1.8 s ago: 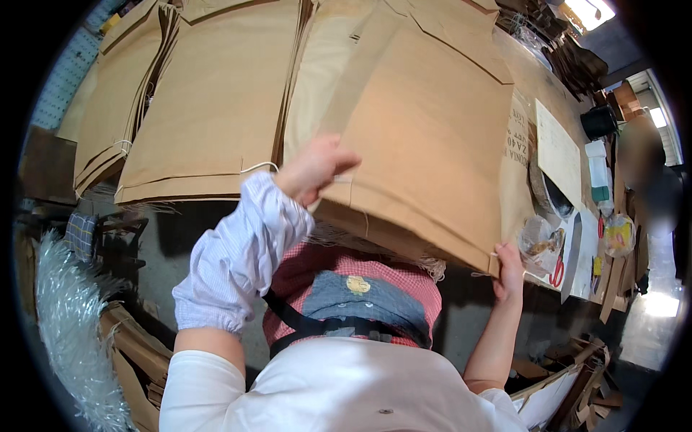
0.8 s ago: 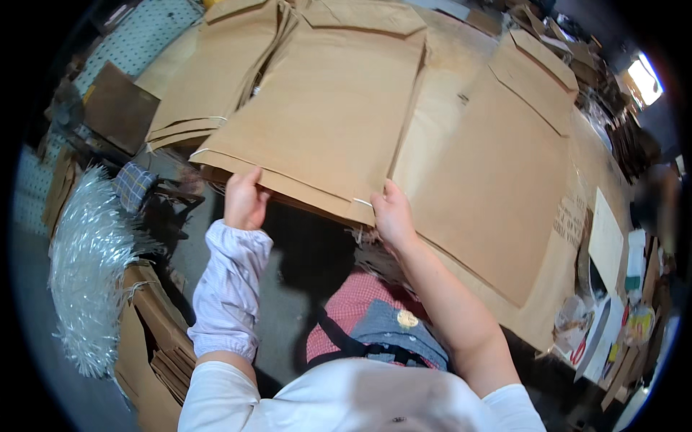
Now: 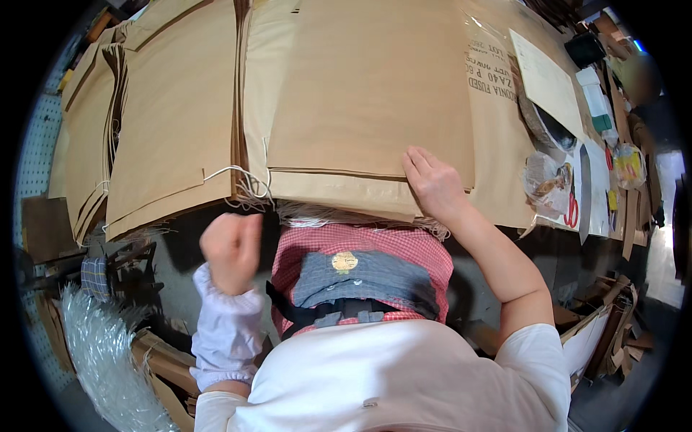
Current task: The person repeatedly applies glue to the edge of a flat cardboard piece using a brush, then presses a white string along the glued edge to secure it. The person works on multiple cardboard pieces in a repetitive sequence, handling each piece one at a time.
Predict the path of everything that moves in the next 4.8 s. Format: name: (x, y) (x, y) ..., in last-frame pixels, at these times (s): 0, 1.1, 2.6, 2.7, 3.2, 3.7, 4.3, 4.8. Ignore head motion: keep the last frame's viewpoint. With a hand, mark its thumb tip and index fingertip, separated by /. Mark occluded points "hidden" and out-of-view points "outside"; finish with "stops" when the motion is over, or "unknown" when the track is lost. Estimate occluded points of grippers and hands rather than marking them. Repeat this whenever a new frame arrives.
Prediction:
wooden-handled glue brush: (549, 186) (558, 192) (357, 172) (341, 166) (390, 160) (499, 169) (541, 195) (541, 195)
white string: hidden hidden hidden hidden hidden hidden (357, 257) (382, 173)
left hand: (256, 219)/(251, 227) (332, 216)/(335, 198) (291, 217)/(287, 213) (292, 213)/(289, 208) (294, 214)/(294, 207) (283, 215)/(283, 210) (298, 249)/(298, 243) (289, 166)/(287, 163)
right hand: (416, 175)/(412, 162) (556, 196)/(563, 181) (352, 181)/(353, 165) (342, 172)/(341, 159) (383, 156)/(390, 156) (509, 157)/(504, 160) (410, 267)/(401, 261) (458, 186)/(461, 188)

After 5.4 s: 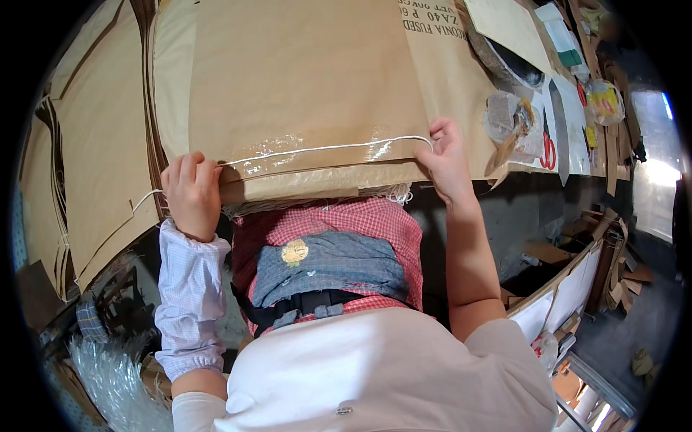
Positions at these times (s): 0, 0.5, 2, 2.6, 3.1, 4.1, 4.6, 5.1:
brown paper bag: (305, 54) (294, 63) (302, 44) (291, 65) (88, 155) (97, 168) stops
wooden-handled glue brush: (510, 137) (510, 137) (510, 137) (510, 137) (510, 137) (536, 158) (326, 138) (276, 140)
white string: (322, 148) (302, 153) hidden hidden hidden hidden hidden hidden
left hand: (213, 166)/(213, 162) (228, 188)/(229, 164) (247, 141)/(213, 114) (221, 192)/(218, 195) (71, 279)/(76, 277) (274, 211)/(274, 208) (223, 234)/(224, 231) (243, 216)/(238, 211)
right hand: (412, 143)/(422, 137) (393, 145)/(392, 141) (406, 138)/(428, 131) (440, 149)/(442, 135) (162, 183)/(156, 170) (523, 142)/(525, 139) (305, 132)/(308, 132) (259, 136)/(272, 145)

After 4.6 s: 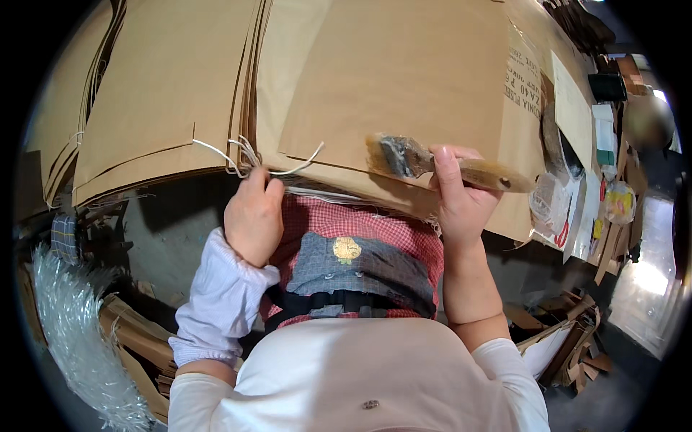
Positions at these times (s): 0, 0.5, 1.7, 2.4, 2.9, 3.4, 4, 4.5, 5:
brown paper bag: (400, 70) (400, 70) (400, 70) (400, 70) (400, 70) (400, 70) (415, 61) (405, 66) (419, 73)
wooden-handled glue brush: (446, 165) (391, 141) (541, 195) (551, 215) stops
white string: hidden hidden hidden (381, 240) (404, 159) (412, 166) (418, 167) hidden hidden
left hand: (278, 205)/(280, 202) (313, 196)/(309, 189) (294, 196)/(290, 197) (283, 216)/(285, 215) (302, 136)/(298, 134) (306, 139)/(308, 134) (306, 157)/(331, 139) (320, 135)/(312, 131) (350, 182)/(328, 119)
right hand: (440, 154)/(439, 154) (386, 132)/(389, 145) (547, 179)/(540, 183) (444, 259)/(437, 248) (474, 187)/(480, 183) (470, 189)/(482, 184) (471, 188)/(486, 179) (464, 169)/(470, 169) (438, 187)/(472, 166)

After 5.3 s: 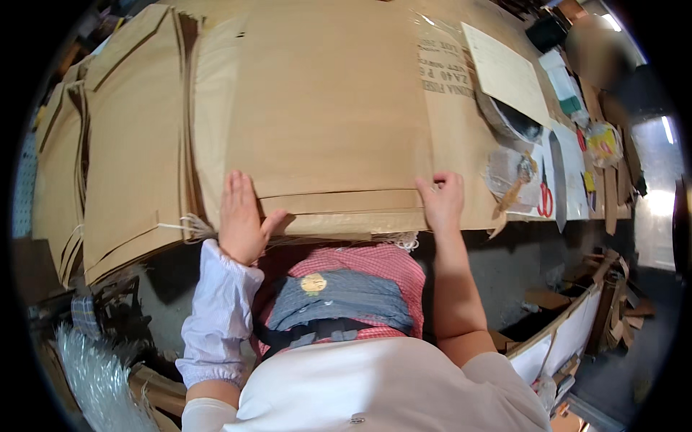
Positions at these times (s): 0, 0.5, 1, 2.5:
brown paper bag: (330, 92) (325, 88) (310, 112) (142, 131)
wooden-handled glue brush: (512, 189) (512, 189) (512, 189) (553, 136)
left hand: (280, 214)/(243, 175) (282, 207)/(248, 176) (228, 228)/(227, 230) (246, 218)/(232, 190)
right hand: (422, 183)/(437, 179) (425, 177)/(437, 168) (423, 197)/(422, 185) (552, 132)/(552, 141)

